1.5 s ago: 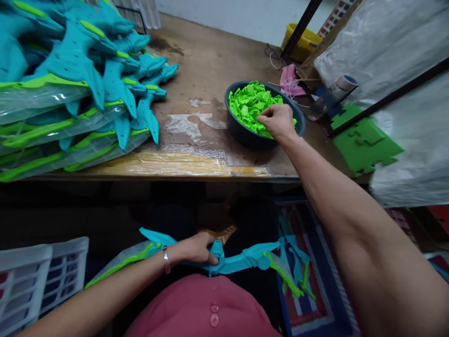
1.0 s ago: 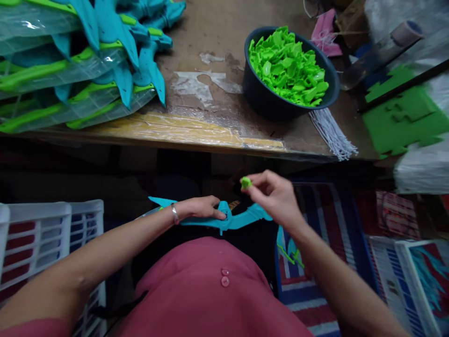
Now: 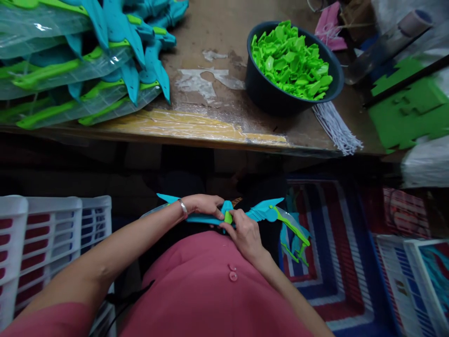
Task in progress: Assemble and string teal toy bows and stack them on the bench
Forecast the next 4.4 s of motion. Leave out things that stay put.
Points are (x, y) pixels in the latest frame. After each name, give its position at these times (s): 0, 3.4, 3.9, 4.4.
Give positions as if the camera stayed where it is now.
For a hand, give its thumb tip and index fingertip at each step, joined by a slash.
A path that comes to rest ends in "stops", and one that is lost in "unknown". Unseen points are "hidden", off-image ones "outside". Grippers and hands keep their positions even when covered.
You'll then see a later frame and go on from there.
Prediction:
left hand: (225, 222)/(225, 217) (220, 224)/(231, 206) unknown
right hand: (222, 220)/(227, 216) (335, 127)/(329, 125) (322, 122)/(329, 122) (325, 134)/(316, 137)

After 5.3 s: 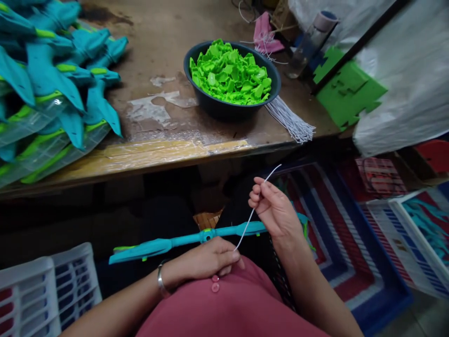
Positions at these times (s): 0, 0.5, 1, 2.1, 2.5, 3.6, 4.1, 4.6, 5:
teal and green toy bow: (208, 235) (207, 234) (204, 229) (206, 232) (207, 234) (213, 224) (219, 229) (241, 248) (242, 269)
small green plastic cap: (208, 235) (207, 233) (204, 238) (206, 237) (207, 238) (213, 232) (221, 234) (242, 255) hidden
white bowstring: (251, 215) (299, 223) (304, 228) (279, 176) (281, 176) (283, 181) (296, 194) (286, 224) (250, 261)
left hand: (244, 252)/(242, 274) (211, 212)/(212, 216) (206, 228)/(203, 209) (205, 235)/(205, 217) (205, 236)/(206, 218) (211, 230)/(215, 209) (95, 207)/(110, 204) (131, 206)/(148, 205) (128, 244)/(153, 243)
right hand: (259, 184)/(256, 180) (331, 190)/(333, 183) (336, 207)/(333, 205) (279, 173)/(275, 175) (281, 174)/(277, 176) (290, 181)/(286, 183) (300, 196)/(296, 196) (220, 192)/(211, 196) (177, 229)/(160, 243)

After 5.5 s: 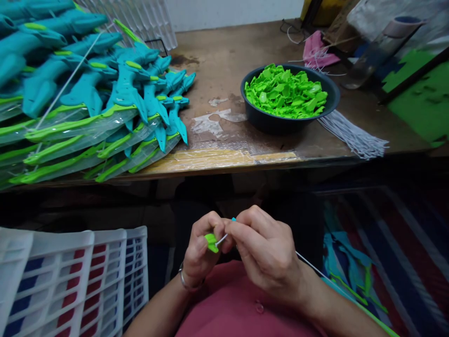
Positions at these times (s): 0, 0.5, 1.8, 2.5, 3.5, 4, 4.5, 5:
teal and green toy bow: (319, 281) (320, 282) (233, 224) (296, 263) (274, 259) (279, 257) (287, 256) (275, 256)
white bowstring: (312, 266) (308, 266) (221, 239) (327, 248) (330, 237) (333, 233) (327, 234) (326, 237)
left hand: (212, 240)/(218, 243) (210, 237)/(218, 241) (214, 233)/(218, 235) (215, 213)/(229, 218) (237, 207)/(239, 215) (241, 209)/(244, 212) (240, 208)/(242, 216) (239, 212)/(242, 216)
right hand: (238, 235)/(222, 233) (233, 236)/(217, 230) (231, 233)/(219, 237) (230, 220)/(225, 213) (253, 207)/(246, 212) (254, 198)/(255, 216) (245, 215)/(242, 221) (238, 206)/(249, 214)

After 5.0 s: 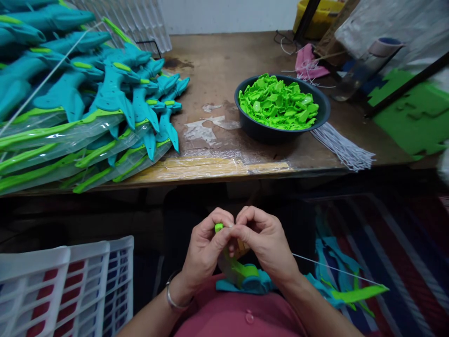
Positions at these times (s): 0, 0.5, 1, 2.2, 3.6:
teal and green toy bow: (267, 282) (266, 284) (267, 283) (267, 283) (285, 287)
white bowstring: (319, 263) (319, 263) (322, 264) (317, 261) (260, 238)
right hand: (228, 226)/(240, 233) (242, 228)/(234, 231) (239, 224)/(240, 226) (246, 223)/(241, 223) (275, 226)/(272, 236)

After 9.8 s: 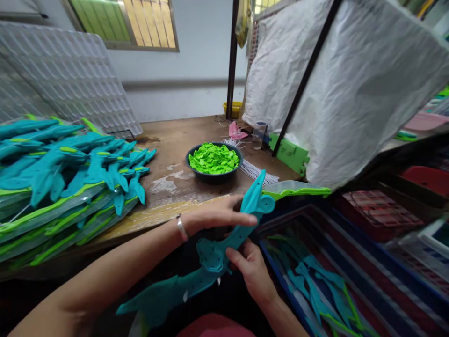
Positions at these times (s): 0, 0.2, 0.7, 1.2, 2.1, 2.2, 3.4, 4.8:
teal and green toy bow: (213, 256) (191, 239) (156, 197) (198, 241) (207, 274) (206, 276) (205, 275) (210, 275)
small green plastic cap: hidden hidden hidden (217, 161) (215, 271) (213, 277) (208, 281) (210, 282)
left hand: (260, 225)/(256, 211) (222, 213)/(222, 219) (138, 169)/(143, 168) (189, 225)/(189, 220) (198, 264)/(198, 258) (199, 265)/(199, 260) (202, 275)/(200, 262) (214, 288)/(207, 286)
right hand: (226, 246)/(224, 243) (205, 233)/(202, 234) (210, 167)/(213, 170) (213, 161)/(212, 162) (213, 275)/(213, 268) (210, 279)/(214, 272) (203, 288)/(207, 275) (210, 281)/(213, 273)

